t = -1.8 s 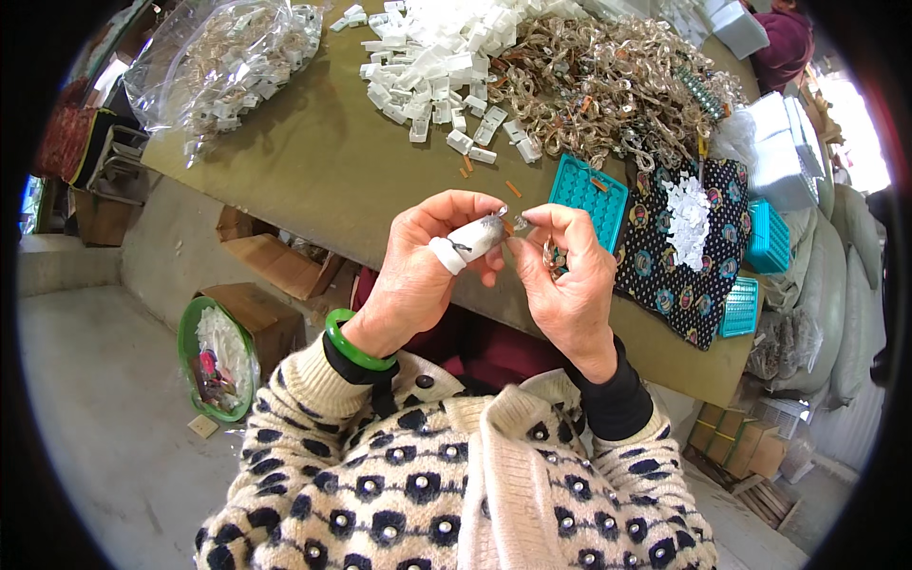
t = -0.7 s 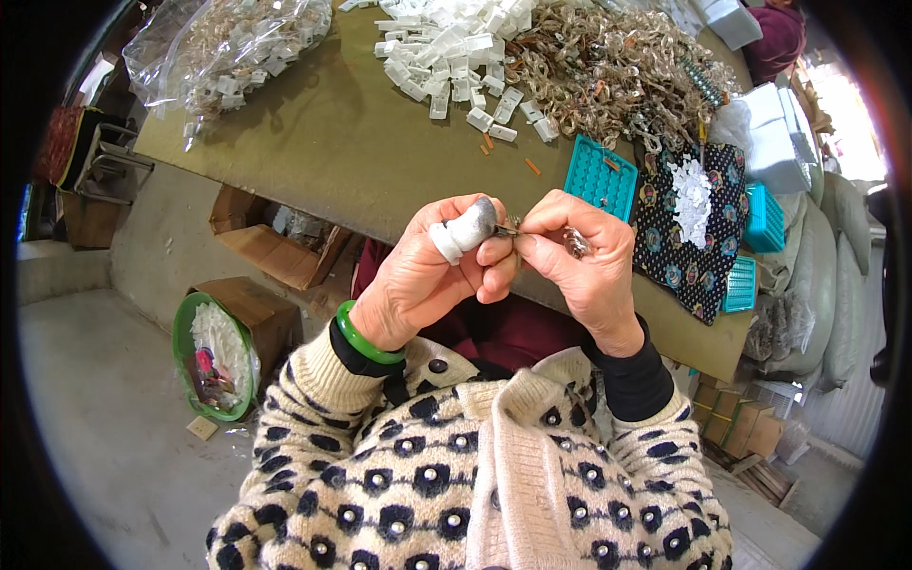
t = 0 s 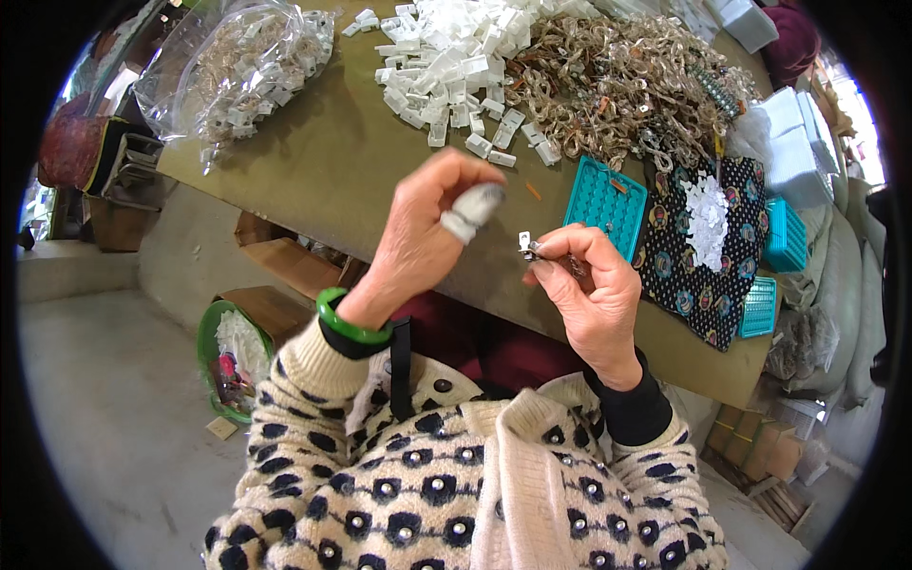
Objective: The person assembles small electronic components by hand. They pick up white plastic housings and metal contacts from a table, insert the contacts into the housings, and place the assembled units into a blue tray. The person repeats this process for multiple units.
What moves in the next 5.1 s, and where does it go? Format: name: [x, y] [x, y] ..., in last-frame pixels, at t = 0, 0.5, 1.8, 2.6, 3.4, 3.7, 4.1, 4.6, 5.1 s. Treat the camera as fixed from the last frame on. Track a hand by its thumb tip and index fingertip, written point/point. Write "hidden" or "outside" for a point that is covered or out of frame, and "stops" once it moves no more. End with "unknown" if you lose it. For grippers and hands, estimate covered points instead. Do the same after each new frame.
coiled LED wire with metal contact: [567, 265] [567, 254] [528, 259] [551, 272] [549, 260] [538, 276] [525, 294] [506, 319] [518, 307]
white hinged plastic housing: [489, 151] [492, 172] [514, 224] [505, 213] [488, 213] [486, 219] [517, 258] [519, 247] [525, 247]
left hand: [491, 194]/[496, 180] [464, 177]/[474, 164] [493, 259]/[501, 224] [508, 239]/[502, 221] [478, 222]/[491, 196] [482, 243]/[481, 214] [507, 279]/[507, 262] [517, 266]/[523, 249] [530, 257]/[524, 246]
right hand: [535, 259]/[540, 250] [548, 254]/[545, 243] [536, 255]/[541, 258] [540, 255]/[541, 248] [516, 250]/[521, 258] [512, 259]/[507, 237] [517, 278]/[507, 255] [610, 227]/[611, 221] [611, 235]/[609, 226]

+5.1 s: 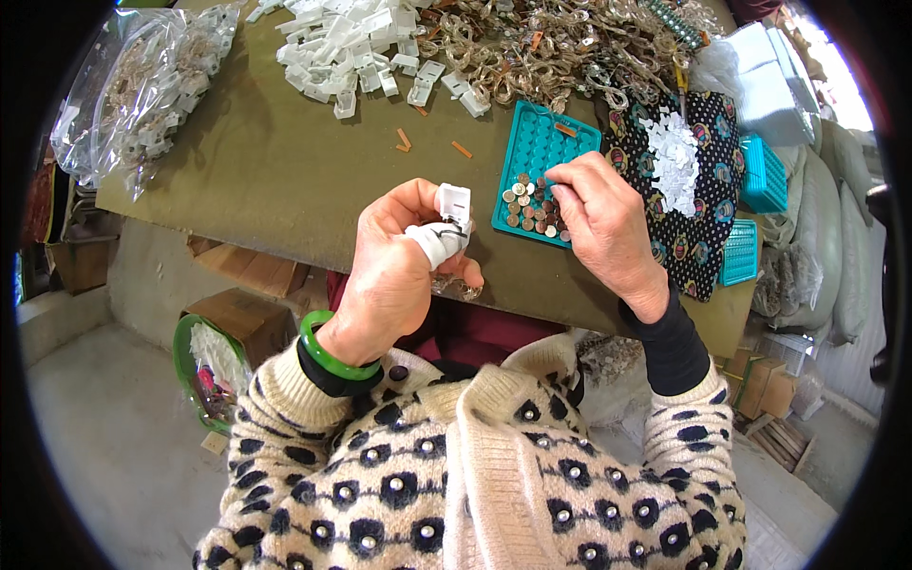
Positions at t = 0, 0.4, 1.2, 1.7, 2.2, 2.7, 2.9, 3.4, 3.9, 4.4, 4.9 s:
coiled LED wire with metal contact: [456, 286] [470, 278] [477, 282] [467, 301] [489, 279] [486, 275] [484, 277] [469, 282] [472, 273] [478, 273] [486, 273]
white hinged plastic housing: [455, 217] [471, 193] [483, 201] [464, 216] [493, 198] [491, 190] [485, 194] [466, 195] [465, 186] [460, 170] [479, 201]
silver button cell batteries: hidden [540, 187] [488, 215] [491, 215] [495, 215] [493, 213] [488, 216] hidden hidden hidden [476, 231]
silver button cell battery: hidden hidden hidden hidden hidden [515, 190] [498, 199] [457, 206] hidden hidden hidden
left hand: [462, 228]/[454, 215] [464, 217]/[472, 184] [477, 240]/[479, 200] [461, 234]/[457, 214] [463, 215]/[483, 185] [460, 208]/[479, 179] [459, 213]/[475, 185] [445, 220]/[462, 195] [445, 214]/[455, 191] [447, 199]/[447, 171] [438, 221]/[461, 196]
right hand: [562, 188]/[559, 177] [550, 193]/[550, 187] [510, 228]/[499, 208] [571, 186]/[565, 176] [571, 208]/[553, 185] [534, 204]/[529, 188] [511, 200]/[504, 187] [484, 204]/[469, 196] [484, 202]/[467, 191] [477, 243]/[460, 202] [495, 172]/[481, 147]

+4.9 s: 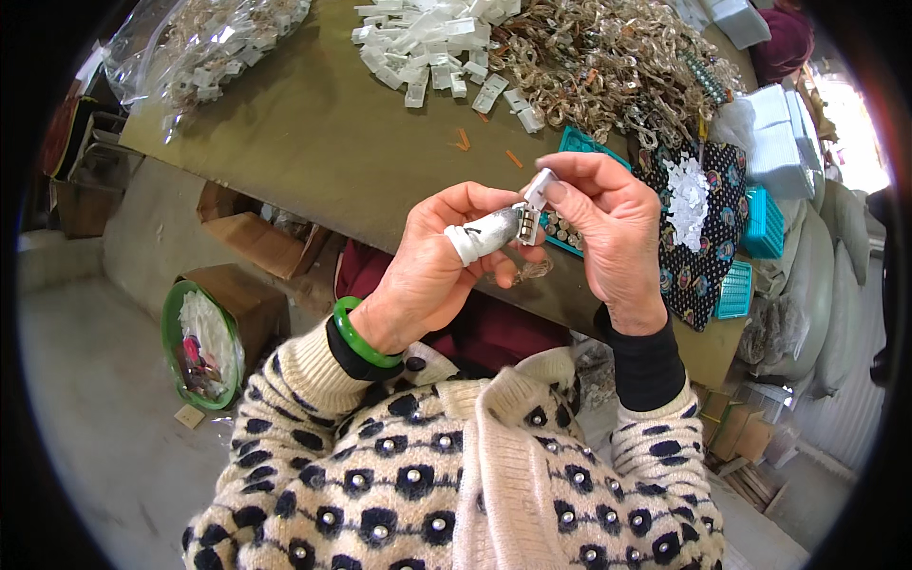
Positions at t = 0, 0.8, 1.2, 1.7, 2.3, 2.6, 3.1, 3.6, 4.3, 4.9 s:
coiled LED wire with metal contact: [532, 268] hidden hidden [513, 225] [512, 250] [493, 268] [488, 272] [500, 273] [514, 275] [513, 270]
white hinged plastic housing: [534, 204] [507, 225] [496, 219] [487, 204] [513, 215] [517, 224] [502, 233] [509, 230] [517, 207] [517, 212]
small white plastic tab: hidden hidden hidden hidden [674, 208] [606, 221] [524, 221] [513, 214] hidden hidden
left hand: [500, 214]/[517, 197] [480, 217]/[495, 206] [473, 211]/[489, 206] [469, 210]/[473, 184] [492, 212]/[501, 192] [488, 215]/[507, 194] [488, 214]/[504, 201] [494, 217]/[505, 208] [497, 189]/[519, 181] [509, 199]/[522, 190]
right hand: [553, 181]/[542, 158] [492, 228]/[498, 191] [487, 232]/[497, 191] [671, 225]/[674, 216] [677, 212]/[679, 209] [611, 219]/[607, 213] [539, 218]/[534, 206] [527, 228]/[523, 217] [612, 164]/[606, 148] [624, 133]/[621, 124]

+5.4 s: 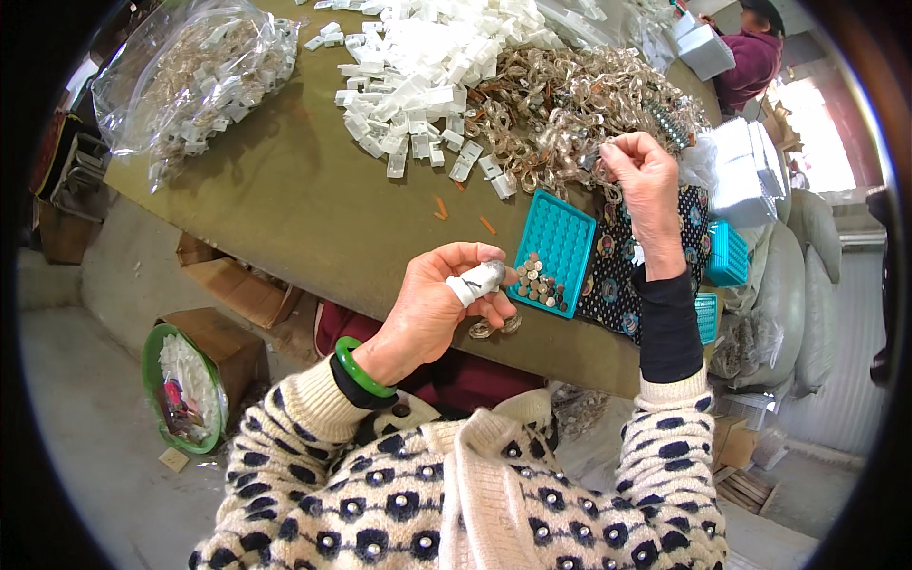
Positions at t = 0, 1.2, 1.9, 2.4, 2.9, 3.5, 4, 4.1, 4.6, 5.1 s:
coiled LED wire with metal contact: [494, 326] hidden [526, 373] [481, 374] [400, 165] [448, 159] [448, 159] hidden hidden hidden
coiled LED wire with metal contact: [598, 165] [525, 250] [547, 300] [481, 300] [523, 171] [529, 166] [543, 188] [532, 196] [506, 261] [487, 266]
white hinged plastic housing: [496, 177] [496, 177] [496, 177] [496, 177] [496, 177] [482, 160] [487, 172] [492, 181] [472, 242] [469, 245]
white hinged plastic housing: [466, 161] [466, 161] [466, 161] [466, 161] [466, 161] hidden hidden hidden [422, 271] [417, 280]
left hand: [490, 267]/[501, 255] [465, 245]/[473, 230] [464, 273]/[471, 279] [434, 266]/[459, 284] [476, 208]/[475, 191] [477, 194]/[474, 180] [471, 192]/[475, 171] [474, 200]/[479, 174] [454, 267]/[468, 228] [465, 282]/[463, 248]
right hand: [604, 146]/[604, 146] [523, 258]/[528, 233] [510, 288]/[510, 285] [483, 303]/[485, 290] [531, 171]/[527, 168] [532, 164]/[530, 162] [544, 189]/[540, 186] [538, 203]/[533, 198] [514, 259]/[516, 257] [494, 270]/[494, 264]

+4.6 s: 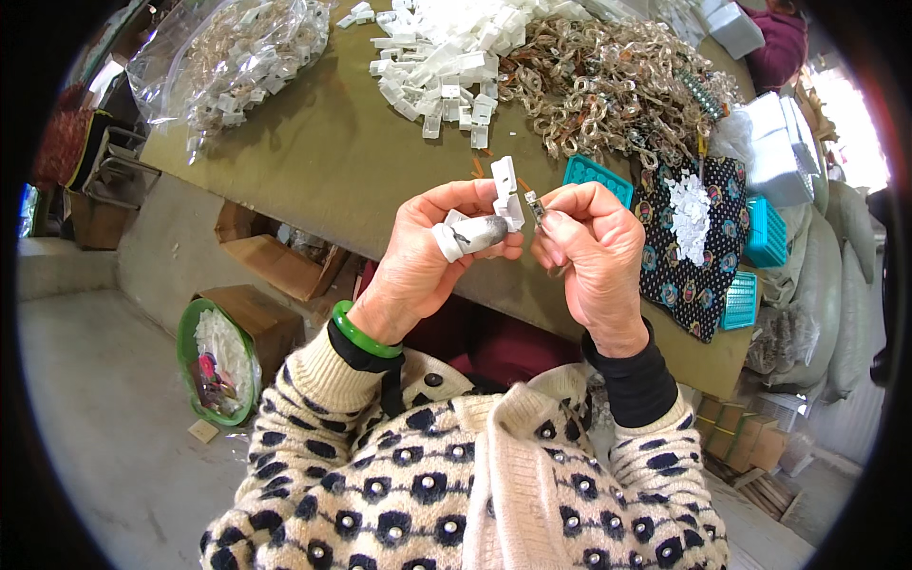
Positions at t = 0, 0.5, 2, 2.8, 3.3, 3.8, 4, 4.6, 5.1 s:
coiled LED wire with metal contact: [540, 214] [521, 217] [545, 234] [518, 249] [524, 241] [507, 263] [501, 272] [482, 298] [492, 290]
white hinged plastic housing: [506, 192] [502, 195] [491, 196] [471, 195] [463, 188] [518, 249] [496, 241] [497, 244] [517, 222]
white hinged plastic housing: [456, 221] [450, 229] [457, 221] [435, 224] [448, 247] [462, 270] [448, 263] [466, 247] [475, 234]
left hand: [488, 217]/[502, 182] [499, 233]/[496, 198] [486, 209]/[493, 185] [471, 216]/[466, 183] [458, 206]/[470, 177] [500, 261]/[503, 241] [485, 261]/[491, 237] [502, 253]/[501, 240] [508, 241]/[514, 216]
right hand: [549, 211]/[550, 210] [528, 219]/[529, 216] [527, 229]/[531, 217] [509, 226]/[514, 235] [507, 230]/[500, 232] [511, 246]/[501, 236] [534, 247]/[534, 240] [583, 212]/[588, 212] [572, 234]/[572, 226]

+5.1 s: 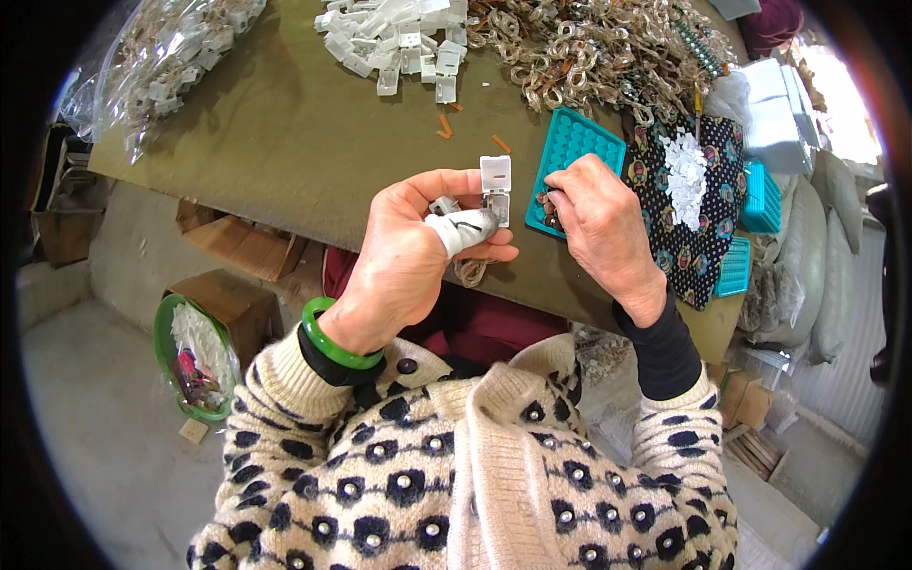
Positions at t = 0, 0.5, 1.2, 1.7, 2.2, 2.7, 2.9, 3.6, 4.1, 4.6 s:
coiled LED wire with metal contact: [469, 271] [479, 270] [488, 275] [496, 268] [493, 261] [517, 267] [524, 264] [518, 272] [502, 283] [500, 292]
white hinged plastic housing: [496, 191] [514, 194] [527, 198] [495, 192] [516, 178] [528, 189] [532, 196] [526, 204] [512, 213] [516, 234]
white hinged plastic housing: [445, 208] [454, 217] [466, 221] [448, 206] [450, 206] [463, 216] [461, 218] [454, 222] [449, 225] hidden
silver button cell batteries: [549, 191] [518, 207] [522, 213] [520, 207] [518, 201] [518, 210] [518, 214] [518, 229] [513, 226] hidden
silver button cell battery: hidden hidden hidden hidden [560, 189] [532, 203] [527, 212] hidden hidden hidden
left hand: [485, 212]/[491, 182] [508, 223]/[507, 188] [521, 226]/[519, 193] [486, 201]/[489, 191] [486, 194]/[505, 171] [497, 203]/[514, 186] [501, 209]/[514, 191] [492, 216]/[507, 199] [479, 221]/[495, 200] [490, 217]/[495, 221]
right hand: [558, 197]/[558, 189] [539, 212]/[540, 201] [537, 220]/[541, 206] [574, 193]/[572, 178] [567, 193]/[572, 185] [539, 203]/[549, 194] [537, 215]/[547, 207] [539, 188]/[533, 153] [527, 190]/[523, 176] [500, 237]/[510, 201]

